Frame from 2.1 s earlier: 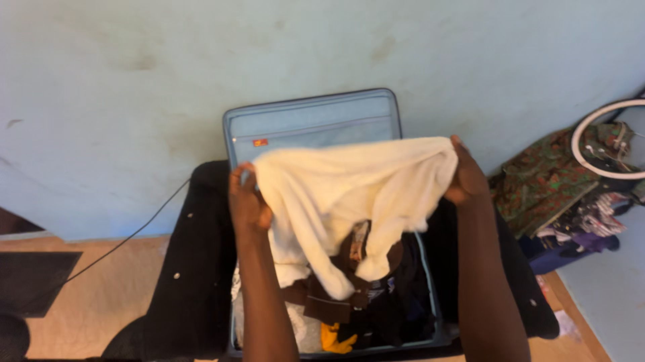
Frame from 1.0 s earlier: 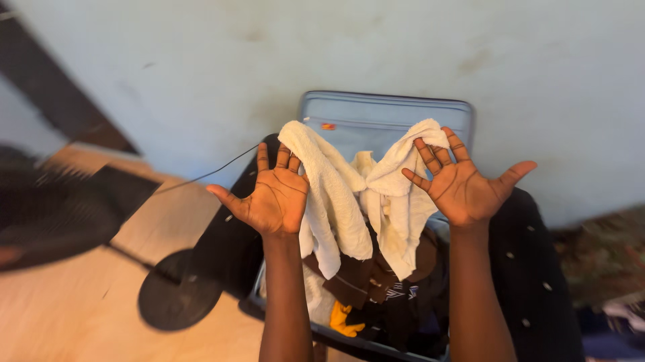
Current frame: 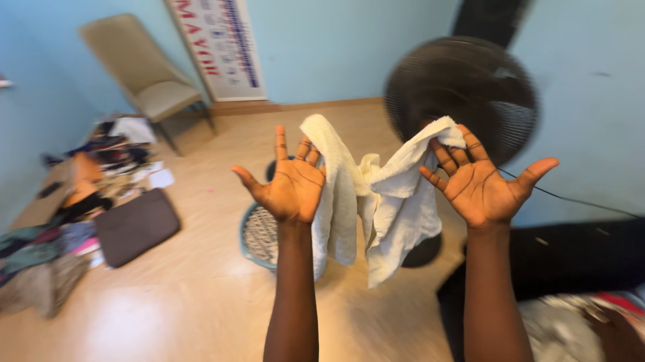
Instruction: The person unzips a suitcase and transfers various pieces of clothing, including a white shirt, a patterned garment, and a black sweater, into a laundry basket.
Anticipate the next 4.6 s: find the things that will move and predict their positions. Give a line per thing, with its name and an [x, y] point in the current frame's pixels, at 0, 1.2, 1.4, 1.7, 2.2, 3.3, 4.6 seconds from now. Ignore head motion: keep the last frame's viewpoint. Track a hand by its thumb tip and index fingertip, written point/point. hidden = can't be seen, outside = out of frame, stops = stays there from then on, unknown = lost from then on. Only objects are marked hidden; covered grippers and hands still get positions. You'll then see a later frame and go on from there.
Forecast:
white shirt: [368, 191] [281, 212] [281, 225] stops
brown and orange patterned garment: [617, 337] [617, 337] [617, 337] [617, 337] [617, 337] outside outside
left hand: [233, 172]/[281, 122] [229, 179]/[249, 184] [246, 167]/[269, 172] [316, 146]/[341, 156] [493, 220]/[526, 256] outside unknown
right hand: [550, 166]/[454, 124] [310, 161]/[298, 177] [324, 153]/[308, 159] [390, 160]/[372, 153] outside/[608, 353] outside outside

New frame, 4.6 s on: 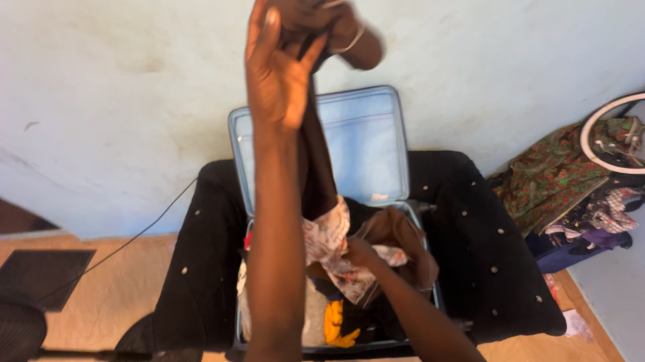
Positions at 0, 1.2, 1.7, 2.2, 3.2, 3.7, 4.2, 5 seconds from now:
brown and orange patterned garment: [333, 229] [345, 191] [296, 166] [179, 262] hidden hidden outside hidden
left hand: [265, 22]/outside [278, 162]/[272, 130] [137, 225]/[206, 146] outside/[15, 330] unknown
right hand: [362, 246]/[362, 246] [425, 160]/[415, 136] [473, 148]/[379, 96] [332, 173]/[228, 180] unknown

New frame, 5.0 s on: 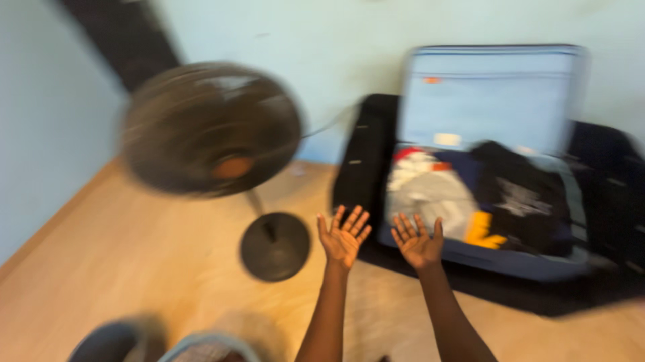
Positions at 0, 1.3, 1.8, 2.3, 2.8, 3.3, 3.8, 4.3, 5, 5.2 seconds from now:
black sweater with star print: [516, 199] [548, 164] [641, 71] [588, 111] outside outside [595, 43] [492, 129] outside outside
left hand: [317, 214]/[343, 205] [470, 142]/[479, 148] [540, 115]/[510, 115] [504, 66]/[505, 71] outside outside [560, 23]/outside [618, 286]/[408, 140] unknown
right hand: [441, 218]/[414, 213] [578, 150]/[568, 153] outside outside outside outside outside [547, 13]/[493, 16] [208, 235]/[73, 326] [125, 300]/outside

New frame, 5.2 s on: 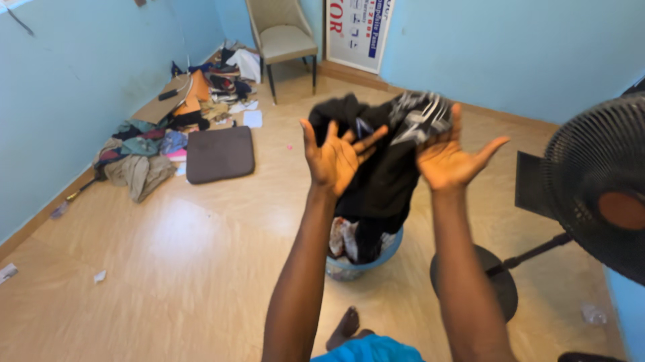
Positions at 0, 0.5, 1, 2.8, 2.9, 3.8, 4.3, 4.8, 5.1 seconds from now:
black sweater with star print: [381, 166] [357, 202] [363, 229] stops
left hand: [298, 125]/[334, 114] [320, 175]/[327, 190] [370, 197]/[373, 213] outside outside unknown
right hand: [507, 140]/[454, 112] [408, 189]/[385, 191] [442, 237]/[420, 233] outside unknown

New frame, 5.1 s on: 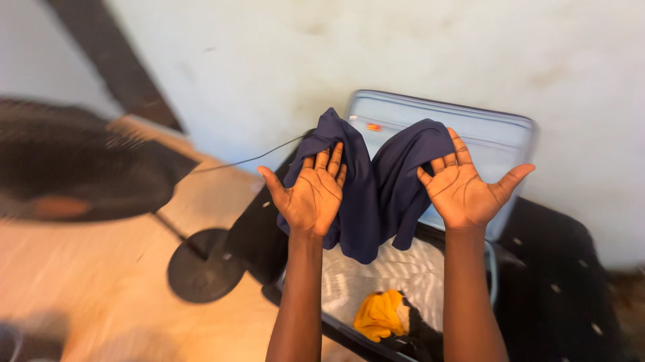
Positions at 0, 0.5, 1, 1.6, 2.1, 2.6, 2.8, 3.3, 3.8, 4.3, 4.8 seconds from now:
navy blue garment: [371, 186] [164, 272] outside outside outside stops
grey fuzzy striped sweater: [373, 277] [373, 277] [373, 277] [373, 277] [373, 277] [373, 277] [373, 277] [373, 277] [371, 266] [384, 140] [397, 182]
left hand: [261, 173]/[319, 139] outside/[82, 255] outside outside outside [94, 286]/[135, 282] [164, 245]/[204, 245] [303, 211]/[331, 222] [328, 214]/[347, 222] [327, 185]/[338, 184] [341, 119]/[358, 112]
right hand: [536, 170]/[446, 130] [288, 170]/[221, 163] outside outside outside [161, 282]/[161, 286] [245, 258]/[243, 261] [396, 267]/[389, 264] [370, 248]/[367, 257] [425, 117]/[403, 100] [476, 187]/[465, 184]

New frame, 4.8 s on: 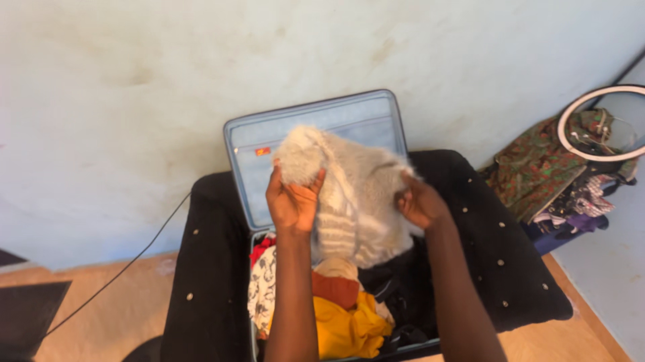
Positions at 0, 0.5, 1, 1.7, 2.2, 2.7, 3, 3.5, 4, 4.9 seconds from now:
grey fuzzy striped sweater: [351, 196] [346, 174] [294, 215] outside hidden hidden hidden outside outside hidden
left hand: [277, 167]/[287, 152] [171, 214]/[219, 154] [85, 305]/[144, 201] unknown
right hand: [415, 168]/[405, 169] [534, 162]/[450, 109] [461, 190]/[388, 131] [234, 241]/[104, 274] outside unknown

